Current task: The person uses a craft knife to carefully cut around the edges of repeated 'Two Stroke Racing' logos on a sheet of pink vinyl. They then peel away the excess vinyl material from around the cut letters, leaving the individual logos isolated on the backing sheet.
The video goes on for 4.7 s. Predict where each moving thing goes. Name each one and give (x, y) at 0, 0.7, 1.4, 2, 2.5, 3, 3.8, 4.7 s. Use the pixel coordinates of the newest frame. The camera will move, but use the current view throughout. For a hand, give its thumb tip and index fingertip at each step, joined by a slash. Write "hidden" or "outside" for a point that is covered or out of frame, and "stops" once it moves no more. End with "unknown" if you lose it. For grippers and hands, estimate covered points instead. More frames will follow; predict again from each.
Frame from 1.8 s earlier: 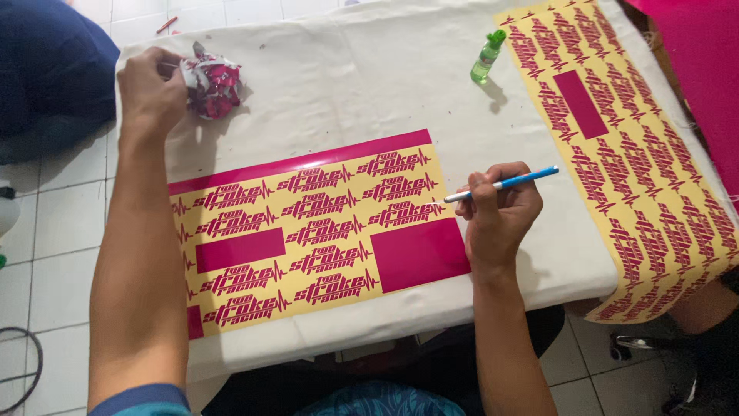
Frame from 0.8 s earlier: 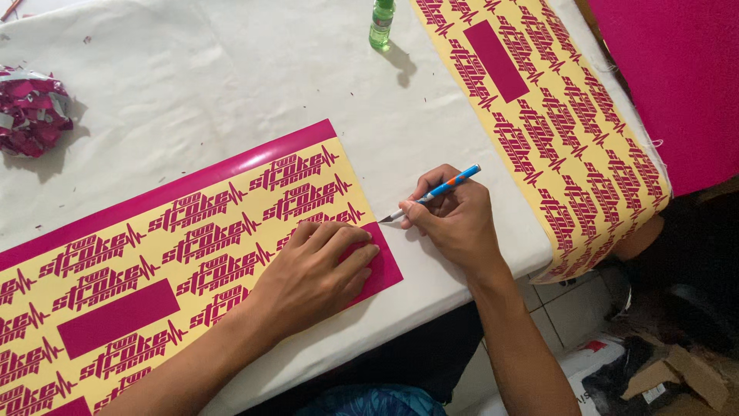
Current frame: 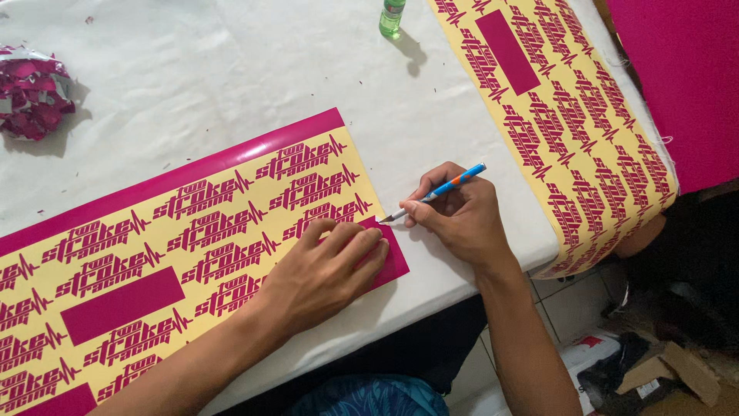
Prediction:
blue craft knife: (434, 193) (432, 195) (458, 179) (462, 182) (465, 182) (442, 213) (428, 195) (422, 200)
pink vinyl piece with letter cutouts: (369, 226) (369, 226) (355, 237) (358, 237) (360, 237) (361, 238) (355, 241) (353, 247)
left hand: (376, 266)/(380, 256) (387, 275)/(389, 248) (380, 272)/(379, 245) (385, 282)/(382, 246) (383, 292)/(383, 240) (375, 293)/(356, 250) (351, 314)/(340, 253) (349, 313)/(334, 252)
right hand: (404, 205)/(414, 198) (404, 208)/(413, 198) (429, 180)/(442, 180) (431, 181)/(445, 181) (435, 182)/(452, 182) (417, 208)/(432, 209) (398, 200)/(414, 197) (388, 208)/(402, 206)

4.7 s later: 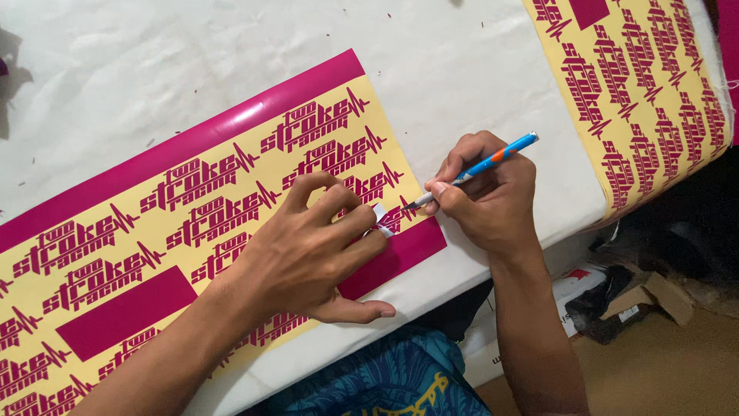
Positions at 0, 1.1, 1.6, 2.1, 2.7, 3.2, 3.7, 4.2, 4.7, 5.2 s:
blue craft knife: (472, 171) (464, 176) (484, 167) (456, 184) (452, 189) (449, 190) (452, 189) (458, 183) (437, 178) (441, 182)
pink vinyl piece with letter cutouts: (382, 222) (379, 219) (379, 222) (369, 223) (364, 223) (361, 222) (357, 225) (347, 229) (351, 228) (346, 248)
left hand: (401, 313)/(374, 241) (402, 314)/(367, 241) (398, 315)/(361, 242) (391, 312)/(351, 243) (387, 314)/(346, 245) (388, 312)/(342, 244) (385, 311)/(342, 245) (376, 312)/(321, 252) (354, 235)/(319, 235) (339, 290)/(317, 263)
right hand: (429, 181)/(447, 178) (423, 188)/(440, 183) (447, 169)/(469, 166) (417, 191)/(438, 184) (413, 194)/(432, 192) (409, 197)/(427, 195) (410, 197)/(437, 195) (423, 190)/(442, 183) (409, 185)/(421, 180) (411, 188)/(426, 180)

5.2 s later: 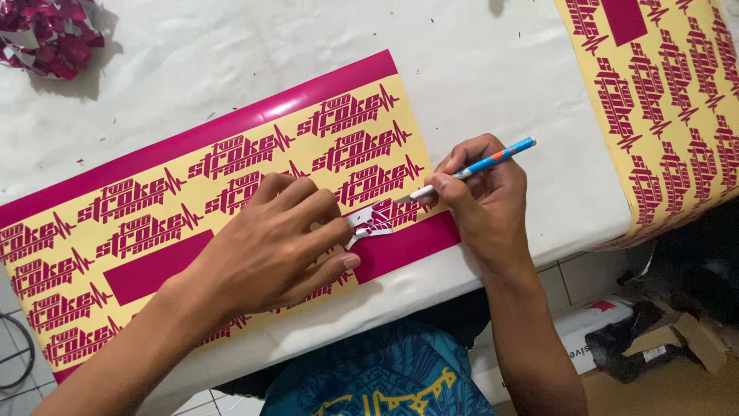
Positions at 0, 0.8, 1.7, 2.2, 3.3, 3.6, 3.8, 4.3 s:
blue craft knife: (465, 172) (452, 163) (451, 166) (429, 186) (450, 176) (449, 177) (440, 184) (463, 164)
pink vinyl piece with letter cutouts: (369, 222) (357, 220) (356, 219) (354, 220) (351, 219) (352, 220) (352, 219) (344, 221)
left hand: (358, 260)/(341, 235) (354, 290)/(328, 243) (352, 294)/(328, 244) (351, 293)/(327, 242) (348, 293)/(320, 241) (347, 292)/(321, 242) (347, 292)/(321, 241) (336, 284)/(312, 246)
right hand: (436, 175)/(451, 170) (420, 167)/(438, 166) (418, 173)/(437, 169) (393, 199)/(407, 189) (415, 184)/(430, 181) (413, 187)/(431, 184) (403, 197)/(422, 187) (430, 165)/(455, 162)

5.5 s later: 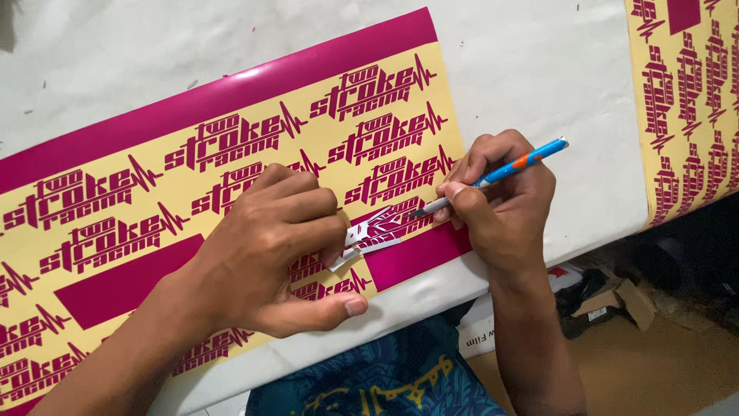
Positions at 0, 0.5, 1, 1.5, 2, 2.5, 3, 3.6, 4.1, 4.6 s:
blue craft knife: (488, 179) (483, 191) (482, 192) (482, 194) (480, 194) (479, 196) (474, 201) (475, 183) (476, 187) (480, 187)
pink vinyl piece with letter cutouts: (371, 233) (363, 238) (363, 236) (361, 237) (357, 239) (356, 238) (355, 239) (350, 247) (342, 248) (334, 249)
left hand: (368, 304)/(319, 265) (357, 322)/(309, 275) (351, 320)/(313, 273) (349, 321)/(307, 274) (340, 317)/(303, 277) (336, 318)/(303, 277) (333, 312)/(297, 276) (329, 312)/(293, 279) (316, 306)/(284, 279) (294, 294)/(279, 273)
right hand: (446, 181)/(471, 180) (437, 197)/(466, 195) (439, 200)/(466, 197) (438, 198)/(465, 197) (435, 197)/(463, 197) (435, 203)/(462, 201) (428, 206)/(459, 205) (437, 180)/(460, 181) (433, 184)/(461, 186) (442, 183)/(470, 184)

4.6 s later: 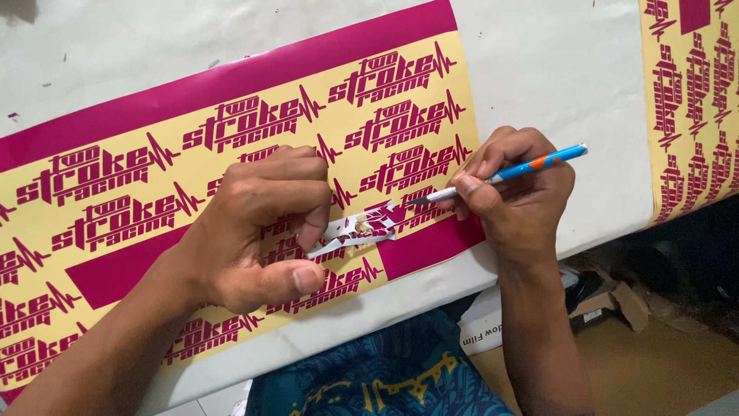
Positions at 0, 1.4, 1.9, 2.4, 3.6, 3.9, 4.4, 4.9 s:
blue craft knife: (495, 177) (491, 183) (488, 187) (487, 187) (499, 178) (500, 176) (490, 165) (476, 169)
pink vinyl piece with letter cutouts: (357, 230) (344, 225) (339, 224) (335, 224) (355, 319) (326, 377) hidden outside
left hand: (322, 270)/(299, 253) (283, 242)/(284, 242) (244, 213)/(279, 235) (198, 187)/(266, 236) (116, 410)/(284, 330) unknown
right hand: (457, 172)/(485, 174) (451, 181)/(476, 182) (443, 188)/(469, 187) (444, 188)/(470, 187) (466, 178)/(483, 175) (470, 175)/(483, 177) (454, 166)/(470, 169) (447, 168)/(460, 170)

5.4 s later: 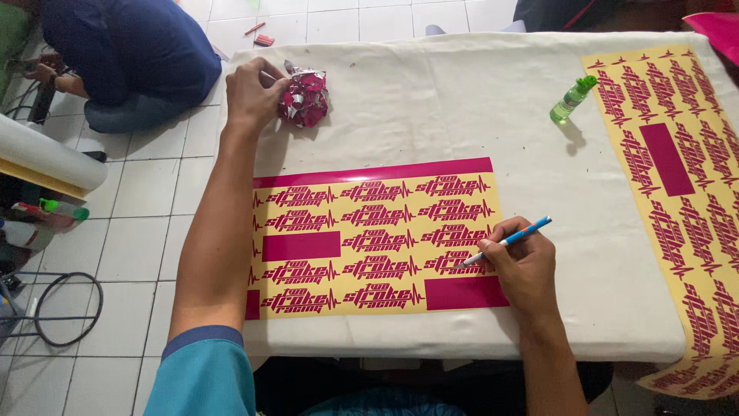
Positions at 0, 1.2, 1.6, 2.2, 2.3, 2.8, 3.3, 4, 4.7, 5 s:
blue craft knife: (503, 244) (589, 265) (585, 267) (577, 267) (577, 266) (578, 267) (570, 277) (567, 276) (593, 267) (596, 268)
pink vinyl rectangle strip: (468, 292) (468, 292) (468, 292) (468, 292) (468, 292) (468, 292) (468, 292) (485, 295) (479, 299) (477, 301)
left hand: (289, 81)/(283, 80) (468, 319)/(480, 289) (488, 306)/(490, 291) (489, 297)/(498, 284) (485, 296)/(499, 284) (491, 296)/(498, 286) (506, 303)/(510, 297) (509, 344)/(522, 305) (500, 342)/(517, 307) (497, 348)/(510, 309)
right hand: (483, 240)/(493, 243) (564, 255)/(584, 256) (558, 263)/(571, 263) (548, 265)/(563, 266) (548, 265)/(563, 266) (548, 265)/(564, 266) (542, 277)/(556, 275) (540, 276)/(553, 275) (569, 262)/(583, 265) (572, 262)/(586, 265)

